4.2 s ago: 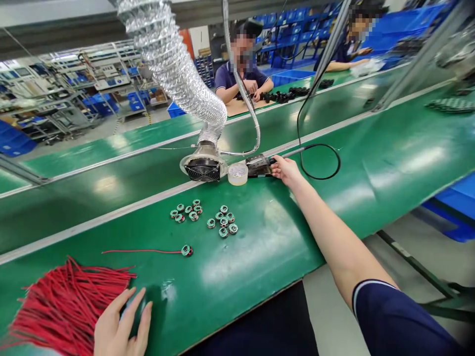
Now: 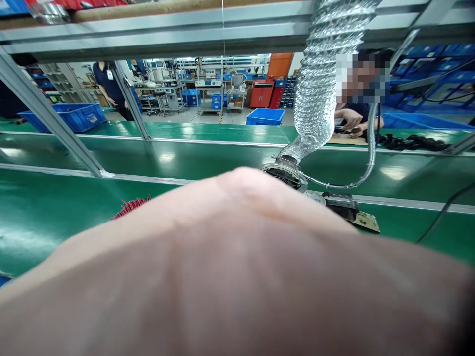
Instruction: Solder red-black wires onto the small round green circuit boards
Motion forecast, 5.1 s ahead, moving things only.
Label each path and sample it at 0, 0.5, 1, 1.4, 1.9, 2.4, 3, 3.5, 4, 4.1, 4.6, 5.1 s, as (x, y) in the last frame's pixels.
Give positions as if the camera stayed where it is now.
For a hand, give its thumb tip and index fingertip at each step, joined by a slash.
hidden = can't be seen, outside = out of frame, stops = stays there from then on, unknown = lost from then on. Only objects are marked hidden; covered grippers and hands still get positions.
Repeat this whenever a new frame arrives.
soldering iron: hidden hidden (304, 258) (298, 254) (303, 253) (302, 258) (261, 255) (263, 254) (266, 255) (271, 252) (290, 252) (307, 258)
round green circuit board: (236, 243) (236, 243) (236, 243) (236, 243) (236, 243) (236, 243) (241, 243) (246, 243) stops
red-black wire: (214, 223) (214, 223) (214, 223) (214, 223) (214, 223) (214, 223) (205, 223) (203, 229) (203, 231) (203, 232) (198, 237) (197, 232)
bunch of round green circuit boards: hidden hidden hidden (244, 211) (270, 218) stops

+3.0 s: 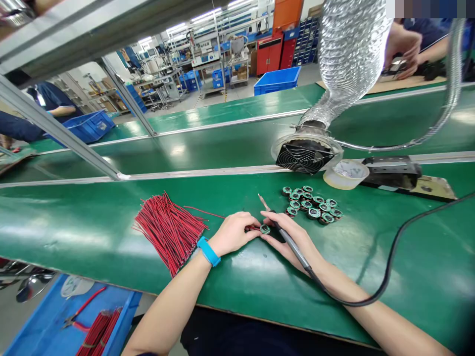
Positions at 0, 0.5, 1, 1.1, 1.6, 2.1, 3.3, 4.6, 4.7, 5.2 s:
soldering iron: (289, 241) (292, 240) (296, 241) (301, 237) (327, 236) (350, 241) (407, 243) (300, 251) (339, 268) (344, 268)
red-black wire: (220, 217) (219, 223) (220, 225) (220, 226) (216, 230) (215, 225) (222, 225) stops
thin silver solder wire: (219, 49) hidden hidden hidden hidden hidden (218, 141) (212, 159) (212, 160) (222, 160)
left hand: (262, 233)/(261, 230) (261, 230)/(261, 234) (262, 229)/(262, 234) (262, 229)/(262, 233) (263, 231)/(262, 235) (262, 227)/(260, 227) (237, 229)/(258, 224) unknown
right hand: (264, 233)/(260, 215) (269, 230)/(264, 214) (269, 228)/(269, 209) (278, 223)/(277, 205) (293, 214)/(299, 204) (319, 215)/(324, 211) (383, 206)/(372, 192) (298, 236)/(292, 243) (310, 239)/(299, 236) (301, 242)/(301, 241)

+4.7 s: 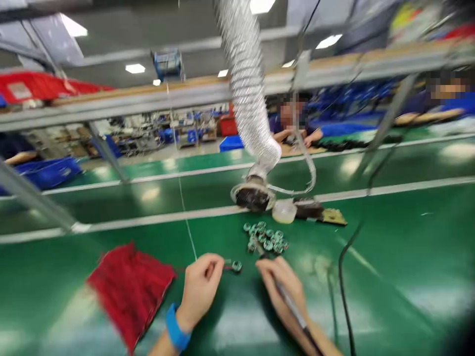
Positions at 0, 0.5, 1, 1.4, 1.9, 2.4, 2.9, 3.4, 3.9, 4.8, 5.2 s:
soldering iron: (285, 295) (288, 295) (281, 304) (279, 306) (278, 308) (279, 309) (279, 312) (275, 314) (275, 313) (275, 312) (277, 310)
red-black wire: (226, 266) (226, 266) (226, 266) (226, 266) (226, 266) (226, 266) (190, 265) stops
thin silver solder wire: (183, 208) (193, 207) (195, 209) (196, 211) (197, 213) (190, 211) stops
left hand: (224, 265)/(226, 275) (227, 272)/(228, 278) (229, 271)/(230, 277) (229, 271)/(230, 277) (230, 271)/(231, 277) (225, 266)/(227, 259) (232, 270)/(231, 277) stops
right hand: (263, 271)/(255, 271) (258, 277)/(259, 276) (255, 283)/(255, 283) (252, 284)/(253, 285) (252, 286)/(251, 287) (253, 286)/(252, 287) (253, 288)/(251, 289) (250, 291)/(248, 291) (251, 290)/(249, 290) (251, 287)/(250, 288) (253, 286)/(252, 287)

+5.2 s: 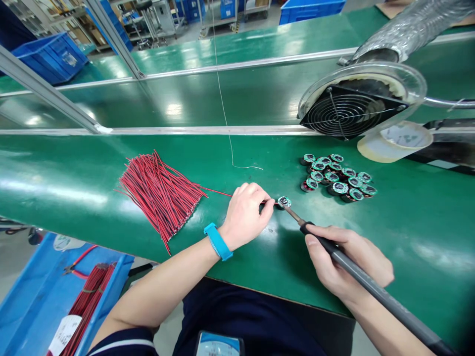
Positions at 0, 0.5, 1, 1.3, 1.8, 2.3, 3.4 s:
soldering iron: (355, 271) (356, 265) (316, 223) (316, 223) (361, 233) (365, 245) (352, 234)
right hand: (311, 230)/(309, 230) (314, 223)/(313, 220) (289, 205)/(284, 187) (287, 206)/(284, 187) (319, 204)/(313, 195) (325, 217)/(310, 219) (316, 204)/(308, 198)

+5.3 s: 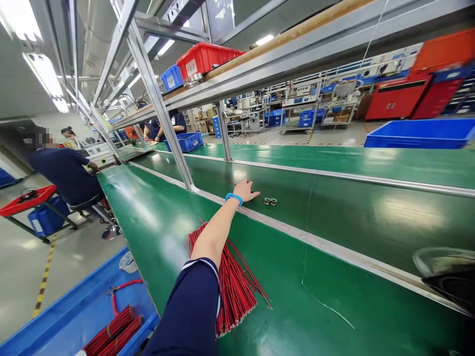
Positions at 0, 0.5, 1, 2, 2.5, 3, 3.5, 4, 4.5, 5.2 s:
thin silver solder wire: (306, 237) (306, 237) (306, 237) (319, 222) outside hidden hidden hidden hidden hidden
round green circuit board: (267, 201) hidden hidden outside outside outside outside outside outside outside
round green circuit board: (274, 202) (303, 256) outside outside stops
red-black wire: hidden hidden hidden (273, 304) (273, 304) (266, 296) (259, 288) (285, 353) outside outside
left hand: (263, 195)/(258, 187) (283, 216)/(280, 212) outside (314, 255)/(304, 256) unknown

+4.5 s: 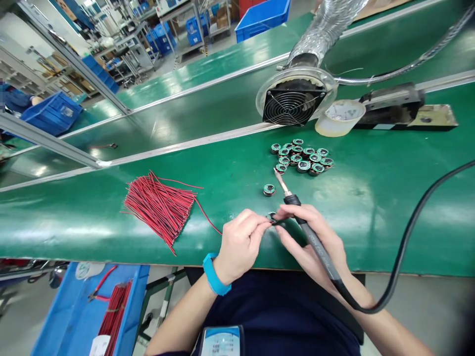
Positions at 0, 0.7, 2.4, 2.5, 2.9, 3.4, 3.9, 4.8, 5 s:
soldering iron: (310, 235) (325, 240) hidden (337, 235) (302, 226) (306, 228) (345, 245) (347, 243) (347, 242)
red-black wire: (217, 229) (209, 238) (214, 241) stops
left hand: (268, 224)/(273, 227) (262, 213)/(261, 218) (262, 213)/(263, 222) stops
right hand: (281, 225)/(279, 207) (294, 216)/(293, 204) unknown

